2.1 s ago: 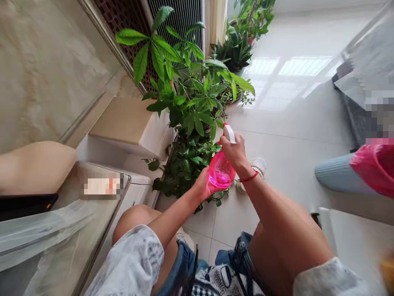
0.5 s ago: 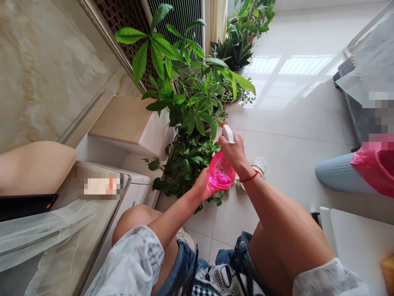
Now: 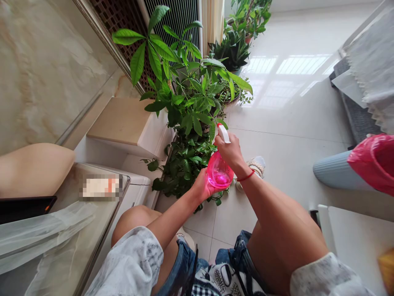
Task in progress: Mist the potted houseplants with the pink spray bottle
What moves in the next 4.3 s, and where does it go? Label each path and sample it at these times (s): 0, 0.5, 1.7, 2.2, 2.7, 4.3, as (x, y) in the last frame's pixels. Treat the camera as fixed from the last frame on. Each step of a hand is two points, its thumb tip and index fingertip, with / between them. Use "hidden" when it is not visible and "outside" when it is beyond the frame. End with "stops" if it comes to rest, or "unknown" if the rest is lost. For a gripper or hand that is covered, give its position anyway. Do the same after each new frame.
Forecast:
pink spray bottle: (220, 165) (221, 166) (223, 161) (214, 162) (204, 163) (190, 179)

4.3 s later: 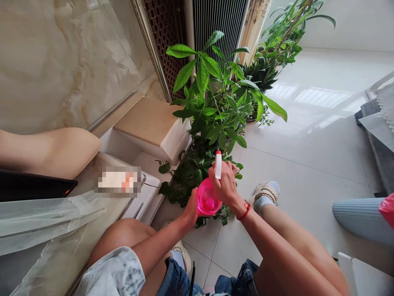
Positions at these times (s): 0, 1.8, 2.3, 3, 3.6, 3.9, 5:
pink spray bottle: (210, 192) (183, 153) (189, 150) stops
right hand: (210, 167)/(213, 174) (187, 136)/(194, 140) (193, 135)/(199, 140) (195, 136)/(202, 140) (192, 135)/(198, 140) (194, 136)/(199, 140) (193, 136)/(198, 135)

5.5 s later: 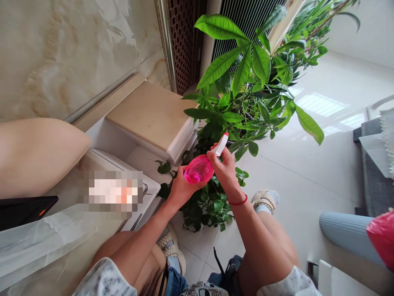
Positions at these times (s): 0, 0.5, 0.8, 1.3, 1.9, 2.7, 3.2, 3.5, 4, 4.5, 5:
left hand: (206, 183)/(190, 169) (207, 183)/(190, 171) (209, 186)/(194, 172) (209, 185)/(196, 169) (208, 185)/(195, 169) (209, 184)/(195, 170) (208, 185)/(194, 171) (210, 185)/(195, 172) (212, 186)/(194, 172) (212, 190)/(198, 172) (212, 188)/(200, 169)
right hand: (208, 151)/(211, 150) (206, 152)/(211, 147) (210, 154)/(216, 153) (214, 153)/(218, 154) (214, 153)/(219, 154) (213, 152)/(217, 154) (211, 153)/(215, 154) (211, 153)/(215, 155) (208, 154)/(210, 149) (209, 153)/(207, 151) (210, 151)/(207, 147)

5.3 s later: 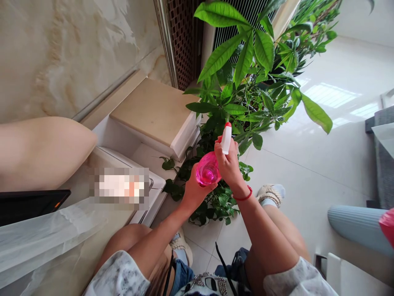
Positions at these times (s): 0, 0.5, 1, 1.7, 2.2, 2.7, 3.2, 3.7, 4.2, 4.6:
pink spray bottle: (211, 165) (209, 168) (211, 173) (219, 179) (236, 193) (239, 195) (237, 188) (242, 191) (243, 189) (242, 186)
left hand: (219, 182)/(206, 164) (220, 183)/(203, 169) (223, 190)/(206, 178) (228, 202)/(209, 181) (240, 219)/(224, 192) unknown
right hand: (217, 143)/(213, 142) (210, 145)/(209, 147) (211, 151)/(211, 154) (226, 157)/(225, 163) (248, 173)/(245, 170) (246, 171)/(241, 170) (238, 169)/(237, 161) (243, 171)/(243, 163) (246, 166)/(245, 159) (249, 165)/(242, 155)

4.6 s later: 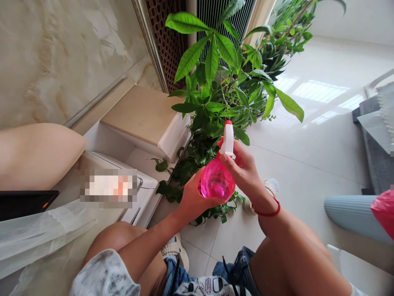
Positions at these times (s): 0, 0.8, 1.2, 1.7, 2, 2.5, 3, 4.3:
pink spray bottle: (219, 174) (220, 171) (220, 173) (217, 177) (218, 180) (222, 189) (228, 192) (231, 192)
left hand: (228, 197)/(216, 170) (227, 196)/(215, 163) (228, 197)/(215, 167) (230, 198)/(216, 170) (231, 202)/(217, 174) (233, 210)/(220, 180) (234, 214)/(222, 181) (234, 217)/(219, 186)
right hand: (219, 152)/(217, 145) (218, 155)/(220, 138) (214, 156)/(217, 140) (209, 161)/(210, 148) (207, 165)/(209, 157) (215, 173)/(217, 165) (227, 177)/(229, 170) (232, 177)/(236, 172)

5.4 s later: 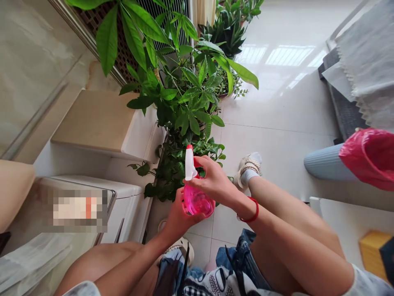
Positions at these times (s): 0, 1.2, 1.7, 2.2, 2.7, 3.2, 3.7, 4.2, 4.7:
pink spray bottle: (198, 192) (224, 169) (229, 167) (227, 170) (229, 168) (232, 168) (235, 170) (239, 172) (233, 167)
left hand: (208, 214)/(192, 190) (227, 197)/(209, 171) (236, 193)/(215, 171) (232, 194)/(214, 173) (235, 193)/(216, 173) (238, 194)/(217, 173) (243, 197)/(219, 174) (248, 197)/(222, 170) (244, 189)/(217, 163)
right hand: (187, 179)/(192, 176) (220, 137)/(221, 140) (223, 134)/(224, 138) (222, 138)/(223, 141) (223, 135)/(225, 140) (225, 137)/(230, 142) (227, 136)/(231, 144) (235, 136)/(237, 143) (232, 132)/(233, 137)

